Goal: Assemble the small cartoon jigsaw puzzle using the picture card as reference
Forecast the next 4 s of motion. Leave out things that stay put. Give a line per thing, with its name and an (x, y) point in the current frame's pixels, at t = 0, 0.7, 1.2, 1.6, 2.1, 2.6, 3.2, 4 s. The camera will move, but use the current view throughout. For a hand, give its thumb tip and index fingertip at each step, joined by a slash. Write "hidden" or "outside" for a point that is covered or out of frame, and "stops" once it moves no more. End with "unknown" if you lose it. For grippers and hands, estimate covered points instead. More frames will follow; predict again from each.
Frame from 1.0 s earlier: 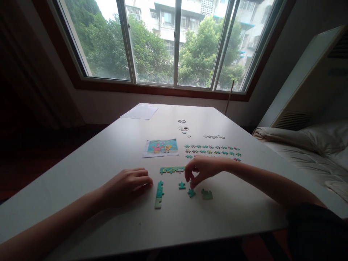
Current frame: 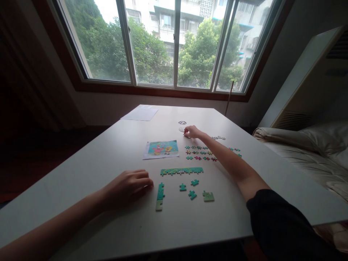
teal puzzle piece: (185, 135) (203, 183) (204, 183) hidden hidden hidden hidden hidden
teal puzzle piece: (183, 187) (183, 187) (183, 187) (183, 187) (181, 188) (162, 183) stops
left hand: (149, 185)/(152, 190) (153, 182)/(153, 185) (151, 184)/(154, 187) (151, 187)/(157, 190) (152, 191)/(160, 192) (151, 191)/(159, 192) (151, 189)/(159, 188) (152, 189)/(158, 189)
right hand: (183, 133)/(183, 132) (205, 184)/(203, 180) (203, 174)/(201, 174) (188, 185)/(181, 187) (184, 186)/(183, 186) (165, 182)/(165, 182) (166, 182)/(165, 182) (166, 183)/(164, 184)

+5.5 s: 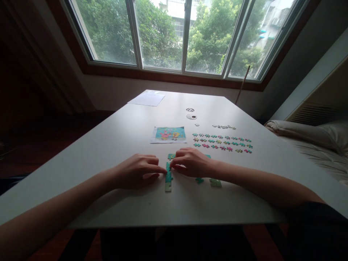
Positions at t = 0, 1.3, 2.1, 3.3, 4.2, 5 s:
teal puzzle piece: (169, 166) (169, 166) (169, 168) (169, 159) (168, 159) (170, 162)
left hand: (157, 174)/(166, 175) (156, 175)/(167, 176) (156, 175)/(170, 177) (165, 163)/(167, 163) (166, 162)/(166, 165) (165, 182)/(169, 173)
right hand: (174, 168)/(173, 169) (175, 166)/(173, 166) (172, 169)/(173, 167) (170, 160)/(169, 158) (173, 161)/(173, 159) (174, 161)/(176, 162)

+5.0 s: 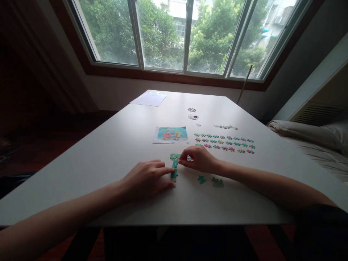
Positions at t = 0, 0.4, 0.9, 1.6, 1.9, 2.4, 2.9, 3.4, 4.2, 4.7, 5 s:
long strip of joined puzzle pieces: (188, 157) (188, 157) (188, 157) (188, 157) (188, 157) (214, 159) (190, 159) (189, 159) (195, 158) stops
left hand: (171, 183)/(174, 174) (172, 183)/(176, 174) (173, 185)/(177, 176) (172, 185)/(177, 176) (173, 186)/(176, 177) (167, 168)/(170, 164) (164, 165)/(172, 162) (165, 165)/(173, 162) (170, 170)/(174, 155) (171, 177)/(176, 157) (171, 176)/(175, 158)
right hand: (180, 162)/(181, 162) (181, 163)/(181, 162) (179, 165)/(176, 165) (181, 162)/(179, 161) (182, 165)/(181, 165) (180, 163)/(179, 163) (180, 161)/(180, 162) (180, 161)/(177, 163) (218, 159)/(213, 158) (220, 160)/(215, 160) (223, 174)/(221, 171)

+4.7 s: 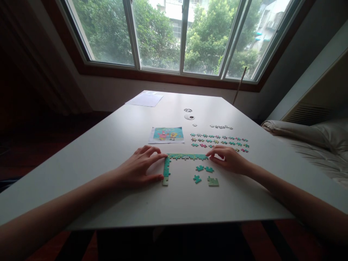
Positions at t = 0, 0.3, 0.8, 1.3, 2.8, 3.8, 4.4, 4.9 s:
teal puzzle piece: (209, 170) (210, 169) (210, 168) (210, 166) (208, 160) hidden (208, 160) (208, 160)
teal puzzle piece: (200, 168) (200, 168) (200, 168) (200, 168) (200, 168) (201, 168) (214, 165) (213, 171)
left hand: (162, 176)/(168, 157) (163, 175)/(167, 158) (171, 170)/(175, 158) (170, 161)/(175, 153) (168, 177)/(176, 158) (178, 184)/(186, 168) (221, 222)/(222, 195) (222, 225)/(222, 193)
right hand: (212, 158)/(207, 158) (214, 172)/(212, 169) (214, 163)/(211, 163) (213, 170)/(213, 168) (213, 163)/(208, 160) (207, 167)/(203, 167) (216, 162)/(213, 161) (214, 171)/(210, 171)

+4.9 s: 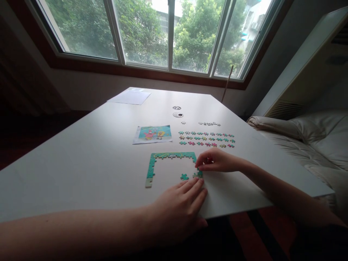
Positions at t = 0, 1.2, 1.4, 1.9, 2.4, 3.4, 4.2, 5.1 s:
teal puzzle piece: (184, 177) (182, 174) (186, 170) (205, 166) (206, 166) (197, 167) (196, 167) (195, 165)
left hand: (207, 224)/(208, 192) (206, 224)/(206, 193) (204, 219)/(203, 195) (192, 199)/(200, 192) (189, 201)/(201, 193) (191, 202)/(201, 193) (191, 203)/(202, 198) (190, 203)/(200, 197)
right hand: (200, 170)/(197, 169) (186, 175)/(180, 175) (189, 172)/(186, 170) (205, 165)/(203, 166) (208, 170)/(208, 166) (200, 167)/(197, 167) (200, 168)/(198, 167) (199, 162)/(198, 162)

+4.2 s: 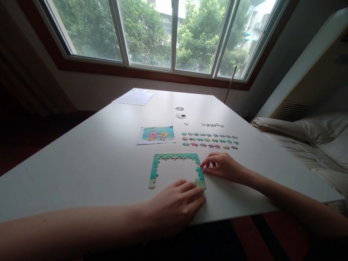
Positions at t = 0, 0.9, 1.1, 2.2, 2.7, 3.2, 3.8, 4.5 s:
left hand: (195, 206)/(206, 202) (194, 206)/(204, 200) (194, 206)/(204, 200) (166, 165)/(173, 157) (154, 181)/(160, 155) (156, 182)/(161, 156) (156, 182)/(162, 156) (158, 158)/(162, 150)
right hand: (204, 170)/(201, 169) (202, 164)/(202, 164) (201, 161)/(200, 162) (203, 160)/(200, 158) (204, 180)/(195, 156) (204, 182)/(194, 157) (206, 182)/(195, 157) (220, 132)/(217, 132)

